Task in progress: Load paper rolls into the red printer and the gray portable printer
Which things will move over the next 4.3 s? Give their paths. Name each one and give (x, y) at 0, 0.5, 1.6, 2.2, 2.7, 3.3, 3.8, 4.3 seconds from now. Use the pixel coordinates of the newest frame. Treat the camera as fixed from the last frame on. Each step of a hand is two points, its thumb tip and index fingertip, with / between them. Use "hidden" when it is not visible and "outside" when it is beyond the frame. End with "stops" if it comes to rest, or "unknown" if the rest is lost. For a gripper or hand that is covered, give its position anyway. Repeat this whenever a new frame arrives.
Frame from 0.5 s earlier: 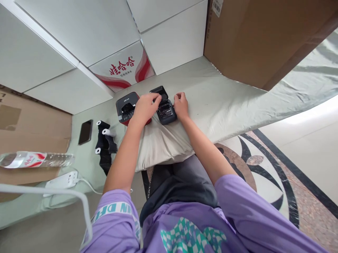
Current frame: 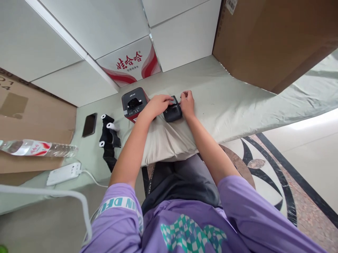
dark gray paper roll: hidden hidden hidden (136, 101) (137, 100) (96, 98) (86, 148) (82, 147)
left hand: (167, 102)/(175, 100) (171, 106)/(176, 107) (125, 112)/(126, 109) (124, 102)/(128, 101) (132, 104)/(136, 101) (96, 100)/(94, 91) (93, 143)/(87, 141) (105, 148)/(109, 143)

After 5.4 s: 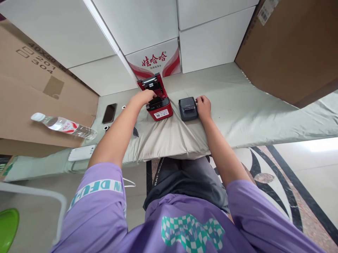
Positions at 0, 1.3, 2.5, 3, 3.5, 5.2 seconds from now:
black paper roll: hidden hidden hidden (188, 103) (188, 103) (117, 123)
left hand: (155, 101)/(159, 100) (168, 97)/(168, 95) (179, 116)/(182, 105) (184, 96)/(189, 89) (189, 105)/(190, 103) (117, 115)/(114, 107)
right hand: (198, 98)/(196, 102) (197, 96)/(197, 102) (199, 96)/(199, 97) (199, 96)/(198, 97) (198, 97)/(198, 97) (190, 99)/(191, 96)

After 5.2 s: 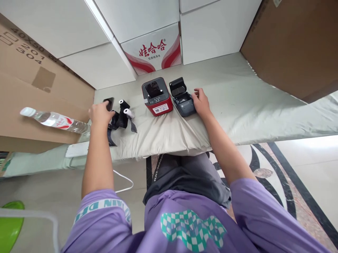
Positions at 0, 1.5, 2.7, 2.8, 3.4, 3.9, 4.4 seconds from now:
gray portable printer: (183, 101) (186, 107) (186, 107) (186, 107) (186, 109) stops
white paper roll with gray tail: (129, 113) (127, 103) (184, 103) (184, 103) hidden hidden hidden
left hand: (114, 110)/(110, 102) (129, 103)/(125, 100) (179, 108)/(179, 99) (177, 108)/(179, 99) (175, 109)/(180, 100) (177, 112)/(184, 105) (176, 109)/(182, 103)
right hand: (191, 93)/(192, 90) (195, 101)/(198, 92) (183, 103)/(185, 103) (183, 102)/(184, 103) (189, 92)/(187, 88) (190, 106)/(185, 90) (194, 94)/(194, 91)

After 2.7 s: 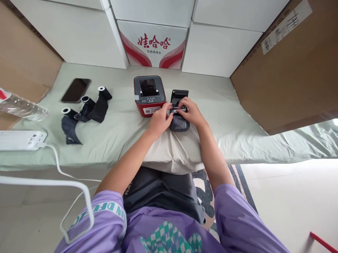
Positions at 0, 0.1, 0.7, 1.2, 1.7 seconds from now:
left hand: (171, 114)/(174, 105) (169, 114)/(174, 105) (168, 115)/(175, 106) (168, 117)/(177, 112) (169, 114)/(176, 110)
right hand: (177, 110)/(179, 110) (177, 110)/(177, 111) (186, 101)/(184, 96) (184, 115)/(180, 97) (189, 104)/(189, 101)

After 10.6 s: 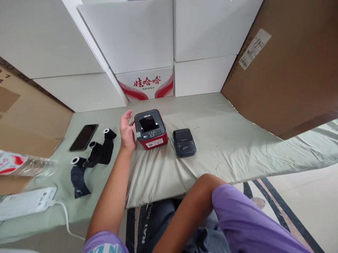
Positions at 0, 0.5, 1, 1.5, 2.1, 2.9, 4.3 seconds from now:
black paper roll: hidden (149, 123) (149, 123) (146, 122) (114, 133) (130, 143) (130, 143)
black paper roll: (110, 134) (110, 134) (110, 134) (110, 134) (105, 121) (97, 100) (151, 130)
left hand: (134, 125)/(130, 112) (140, 133)/(130, 115) (140, 123)/(140, 125) (146, 123)/(142, 124) (119, 136)/(116, 130) (103, 107)/(91, 104) (151, 121)/(151, 127)

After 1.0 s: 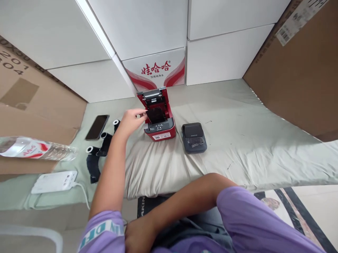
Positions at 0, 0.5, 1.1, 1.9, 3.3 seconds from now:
black paper roll: (156, 115) (154, 114) (122, 125) (135, 138) (135, 138)
black paper roll: (117, 124) (117, 124) (112, 112) (103, 90) (159, 122)
left hand: (148, 115)/(148, 117) (155, 115)/(150, 115) (128, 127)/(125, 120) (109, 97)/(97, 94) (159, 113)/(160, 119)

